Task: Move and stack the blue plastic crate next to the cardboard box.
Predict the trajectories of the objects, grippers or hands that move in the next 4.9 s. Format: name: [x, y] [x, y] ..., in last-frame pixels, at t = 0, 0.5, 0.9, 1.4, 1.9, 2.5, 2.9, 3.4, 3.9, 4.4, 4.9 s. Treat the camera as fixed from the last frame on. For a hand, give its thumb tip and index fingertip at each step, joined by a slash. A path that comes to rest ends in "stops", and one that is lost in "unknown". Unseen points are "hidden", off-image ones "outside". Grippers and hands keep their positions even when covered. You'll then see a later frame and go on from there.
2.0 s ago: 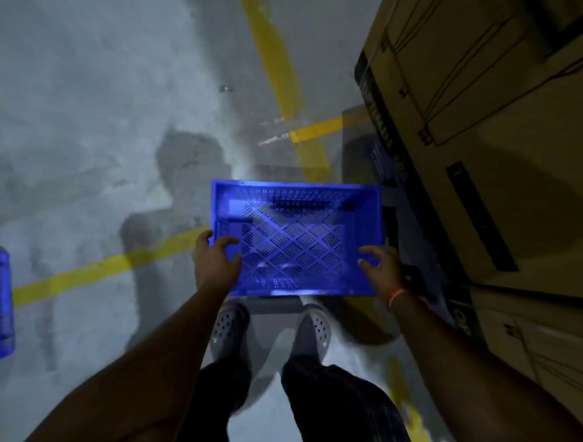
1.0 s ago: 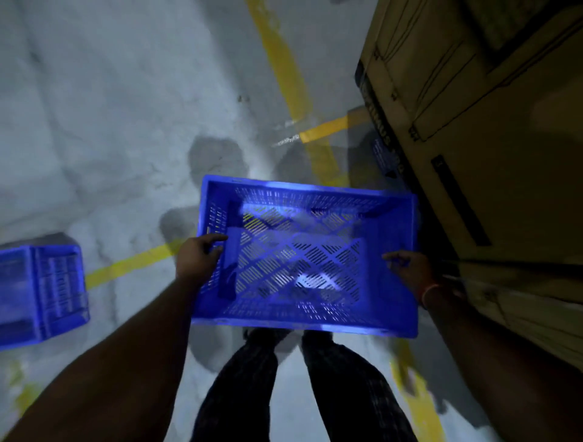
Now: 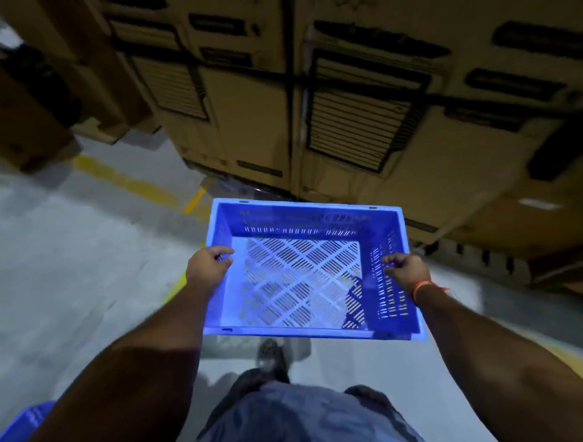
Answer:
blue plastic crate: [310, 270] [453, 392] outside outside outside [504, 381] [484, 381] [478, 380] stops
left hand: [231, 261]/[231, 253] [356, 363]/[353, 350] outside/[404, 436] outside [513, 407]/[511, 396] [459, 360]/[455, 353] [448, 365]/[436, 353] [485, 367]/[477, 356] outside outside outside
right hand: [386, 274]/[384, 267] [560, 424]/[555, 412] outside outside outside [573, 412]/[564, 403] [540, 407]/[538, 397] [579, 413]/[575, 400] outside outside outside

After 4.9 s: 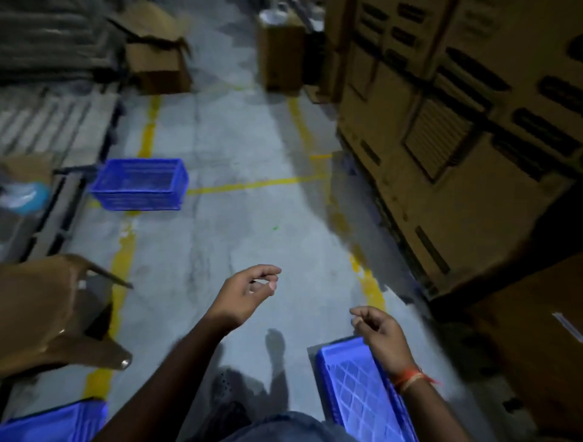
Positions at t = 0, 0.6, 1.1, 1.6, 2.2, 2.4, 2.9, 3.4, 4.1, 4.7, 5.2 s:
blue plastic crate: [140, 184] [140, 184] [140, 184] [140, 184] [140, 184] [140, 184] [144, 183] [134, 171] [123, 118] [181, 133] [234, 167]
left hand: [274, 284]/[280, 274] [120, 226]/[124, 219] [85, 146]/[89, 143] [49, 113]/[51, 109] [78, 130]/[79, 127] [93, 149]/[95, 147] [110, 179]/[110, 178] [91, 165]/[95, 163] [84, 90]/[88, 93] [169, 90]/[173, 90] [248, 122]/[248, 118]
right hand: [355, 323]/[351, 318] [180, 232]/[174, 230] [149, 155]/[142, 153] [97, 112]/[95, 112] [127, 132]/[124, 128] [143, 149]/[143, 147] [166, 176]/[168, 174] [161, 165]/[156, 158] [150, 117]/[150, 114] [190, 149]/[195, 146] [218, 192]/[225, 191]

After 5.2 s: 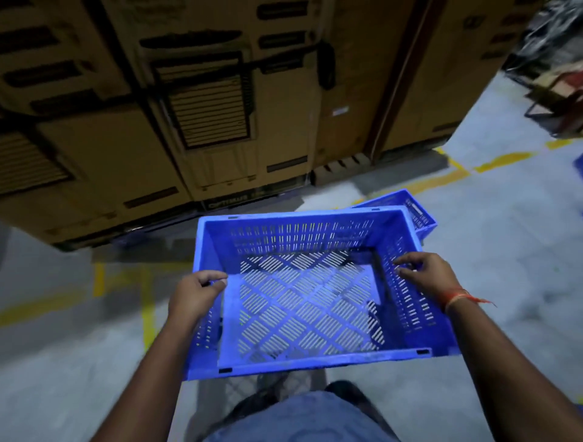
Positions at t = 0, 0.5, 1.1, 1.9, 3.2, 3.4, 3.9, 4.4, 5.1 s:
blue plastic crate: [314, 293] [405, 239] [466, 195] [430, 182] [403, 198] [402, 199] [404, 198] [403, 198] [406, 204]
left hand: [224, 286]/[225, 282] [331, 217]/[332, 215] [401, 191]/[403, 189] [395, 192]/[392, 189] [370, 212]/[369, 210] [369, 213]/[368, 210] [370, 212]/[370, 211] [367, 212]/[366, 212] [367, 212]/[364, 214]
right hand: [399, 275]/[395, 267] [476, 240]/[475, 233] [517, 188]/[517, 184] [461, 173]/[463, 171] [425, 189]/[423, 189] stops

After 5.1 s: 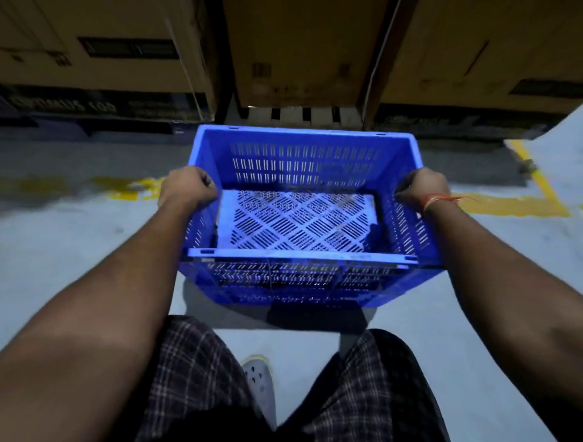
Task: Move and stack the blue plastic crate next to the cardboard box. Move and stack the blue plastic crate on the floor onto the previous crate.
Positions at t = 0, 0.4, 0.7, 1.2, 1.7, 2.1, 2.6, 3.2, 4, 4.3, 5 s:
blue plastic crate: [308, 205] [308, 202] [314, 205] [308, 203] [308, 205] [311, 203] [308, 228] [308, 228] [308, 228] [308, 228] hidden
left hand: [208, 191]/[207, 194] [210, 194]/[209, 196] [209, 195]/[210, 196] [215, 193]/[213, 194] [214, 195]/[213, 196] [212, 194]/[212, 195] [220, 195]/[209, 177] unknown
right hand: [398, 197]/[400, 193] [400, 194]/[400, 191] [398, 194]/[399, 190] [398, 192]/[400, 190] [397, 194]/[397, 191] [397, 194]/[398, 191] [401, 194]/[415, 171] unknown

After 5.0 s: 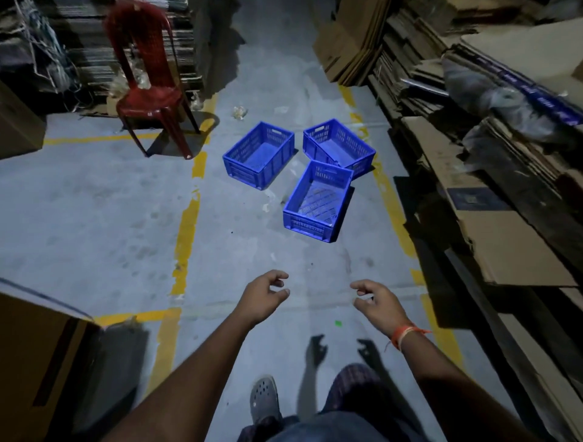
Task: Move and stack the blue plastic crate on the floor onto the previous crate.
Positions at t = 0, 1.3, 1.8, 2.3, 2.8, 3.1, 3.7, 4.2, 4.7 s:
blue plastic crate: [318, 200] [318, 200] [318, 200] [321, 201] [320, 204] [318, 204] [322, 194] [308, 199] [297, 248]
left hand: [287, 292]/[288, 279] [326, 174]/[321, 172] [317, 197]/[312, 199] [315, 212]/[312, 210] [310, 213]/[308, 211] [306, 215]/[304, 213] [301, 206]/[300, 199] [304, 222]/[301, 217] [319, 298]/[319, 296]
right hand: [357, 304]/[352, 291] [359, 151]/[354, 150] [337, 170]/[334, 170] [333, 173]/[328, 171] [331, 173]/[329, 173] [330, 176]/[325, 175] [336, 156]/[334, 158] [312, 149]/[310, 151] [283, 185]/[283, 187]

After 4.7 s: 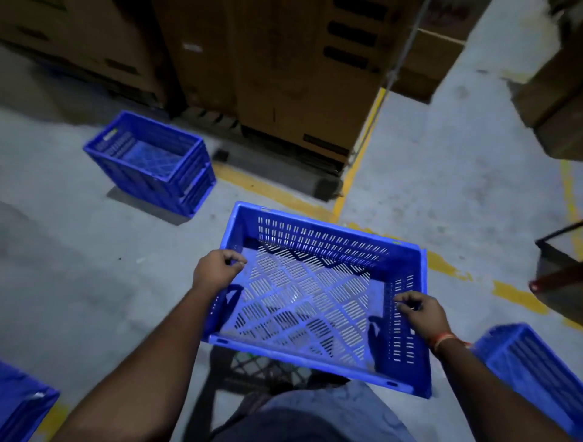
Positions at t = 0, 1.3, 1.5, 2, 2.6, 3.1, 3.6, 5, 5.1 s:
blue plastic crate: [317, 299] [68, 161] [47, 140] [75, 109] [113, 106] [126, 113] stops
left hand: [242, 264]/[244, 265] outside outside [13, 93]/[14, 91] [78, 90]/[81, 89] [95, 99]/[96, 97] [94, 97]/[95, 96] [91, 100]/[93, 99] [90, 100]/[92, 100]
right hand: [401, 311]/[396, 306] [144, 143]/[138, 141] [126, 131]/[120, 127] [140, 120]/[133, 114] [157, 121]/[157, 118] [167, 129]/[166, 126] stops

